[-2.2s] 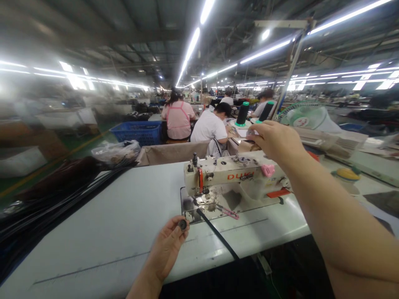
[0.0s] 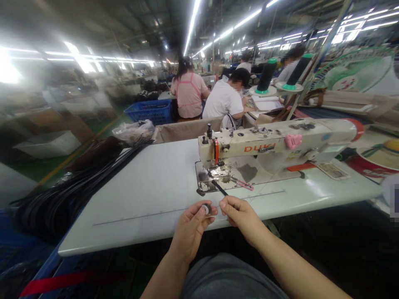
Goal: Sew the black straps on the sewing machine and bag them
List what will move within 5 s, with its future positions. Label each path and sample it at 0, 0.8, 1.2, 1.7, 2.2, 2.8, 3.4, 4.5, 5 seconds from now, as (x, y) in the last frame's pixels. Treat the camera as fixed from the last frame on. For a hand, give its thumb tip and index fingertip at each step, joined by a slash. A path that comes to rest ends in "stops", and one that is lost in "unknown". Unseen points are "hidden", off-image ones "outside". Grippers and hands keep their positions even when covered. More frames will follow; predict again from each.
metal bobbin with black thread: (205, 209) (210, 239) (206, 266) (214, 242) (216, 241) (220, 222) (210, 196) (207, 191) (207, 188)
empty metal bobbin: (223, 208) (221, 207) (247, 165) (264, 128) stops
metal bobbin case: (205, 210) (210, 238) (206, 264) (214, 242) (216, 241) (220, 222) (210, 197) (207, 192) (207, 189)
left hand: (205, 208)/(209, 204) (206, 248)/(215, 235) (198, 269)/(215, 262) (215, 239)/(221, 240) (216, 237)/(223, 237) (220, 220)/(227, 221) (207, 195)/(213, 193) (205, 193)/(210, 186) (206, 189)/(210, 184)
right hand: (218, 201)/(224, 214) (220, 210)/(217, 206) (248, 167)/(246, 162) (266, 127)/(259, 123) (283, 128)/(278, 127) (316, 134)/(315, 138) (268, 124)/(266, 126) stops

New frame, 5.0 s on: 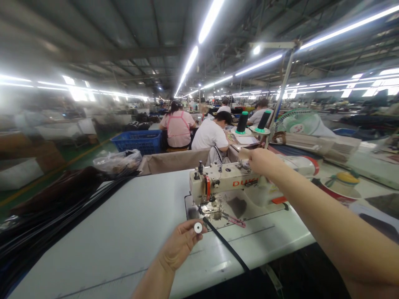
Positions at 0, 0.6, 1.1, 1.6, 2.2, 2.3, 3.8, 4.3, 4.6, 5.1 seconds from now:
pink thread snips: (235, 221) (235, 221) (235, 221) (235, 221) (235, 221) (235, 221) (235, 221) (234, 219) (236, 219) (257, 175)
metal bobbin with black thread: (198, 228) (204, 238) (205, 245) (204, 236) (206, 250) (206, 247) (203, 294) (203, 296) (202, 297) outside
metal bobbin case: (198, 228) (204, 239) (205, 245) (204, 238) (206, 250) (206, 248) (203, 290) (202, 292) (202, 292) (201, 296)
left hand: (197, 229)/(201, 222) (200, 239)/(207, 232) (202, 246)/(209, 238) (202, 238)/(208, 235) (203, 249)/(211, 242) (204, 250)/(211, 244) (197, 291)/(210, 293) (196, 293)/(210, 292) (195, 295)/(209, 294) outside/(209, 296)
right hand: (249, 161)/(247, 162) (255, 163)/(256, 165) (249, 159)/(245, 157) (250, 160)/(249, 159) (247, 161)/(244, 159) (248, 159)/(245, 157) unknown

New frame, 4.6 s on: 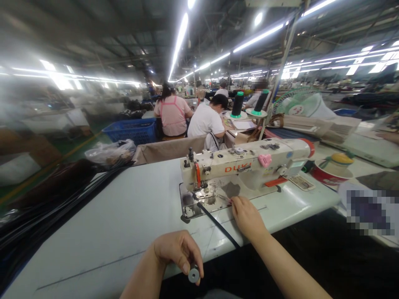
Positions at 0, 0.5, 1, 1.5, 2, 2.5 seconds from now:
pink thread snips: (229, 203) (250, 160) (245, 156) (214, 220) (205, 229) (209, 228)
metal bobbin with black thread: (194, 275) (193, 278) (194, 274) (183, 208) (177, 204) (173, 205)
metal bobbin case: (194, 271) (193, 274) (194, 270) (183, 210) (177, 206) (174, 207)
left hand: (186, 275)/(201, 272) (186, 278)/(201, 273) (187, 274)/(202, 271) (181, 212)/(185, 205) (176, 205)/(178, 200) (172, 207)/(175, 202)
right hand: (234, 202)/(231, 204) (252, 162)/(255, 161) (246, 158)/(250, 162) (211, 219)/(218, 226) (202, 231)/(208, 237) (201, 232)/(214, 238)

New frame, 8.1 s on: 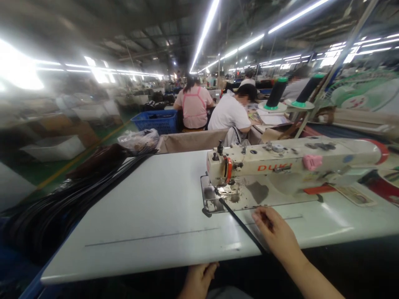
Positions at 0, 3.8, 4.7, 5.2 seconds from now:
black strap: (243, 227) (229, 236) (201, 224) (200, 226)
pink thread snips: (264, 218) outside (218, 201) (214, 200)
left hand: (213, 273)/(216, 269) (210, 207)/(211, 210) (178, 199)/(181, 201) (178, 198)/(181, 198)
right hand: (254, 216)/(254, 215) (381, 132)/(381, 139) (220, 207)/(224, 207) (217, 201)/(219, 200)

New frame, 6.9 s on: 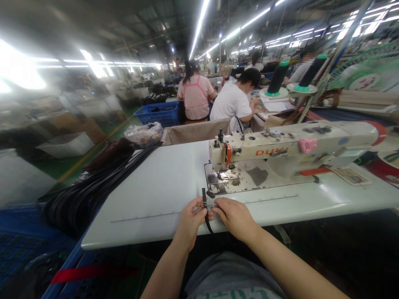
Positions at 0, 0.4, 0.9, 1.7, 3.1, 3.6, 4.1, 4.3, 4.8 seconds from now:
black strap: (206, 213) (205, 213) (224, 215) (233, 210) (228, 204) (228, 204) (228, 202) (228, 202) (230, 205)
pink thread snips: (212, 207) (221, 208) (240, 237) (239, 219) hidden (233, 214) stops
left hand: (209, 208)/(207, 199) (207, 205)/(205, 201) (211, 198)/(214, 196) (209, 193)/(202, 179) (215, 194)/(214, 181) (216, 194)/(214, 181) (214, 193)/(213, 179) (212, 194)/(218, 185) (213, 196)/(223, 189)
right hand: (214, 206)/(215, 210) (219, 205)/(222, 213) (227, 222)/(216, 216) (235, 207)/(223, 198) (224, 197)/(220, 192) (225, 209)/(224, 199) stops

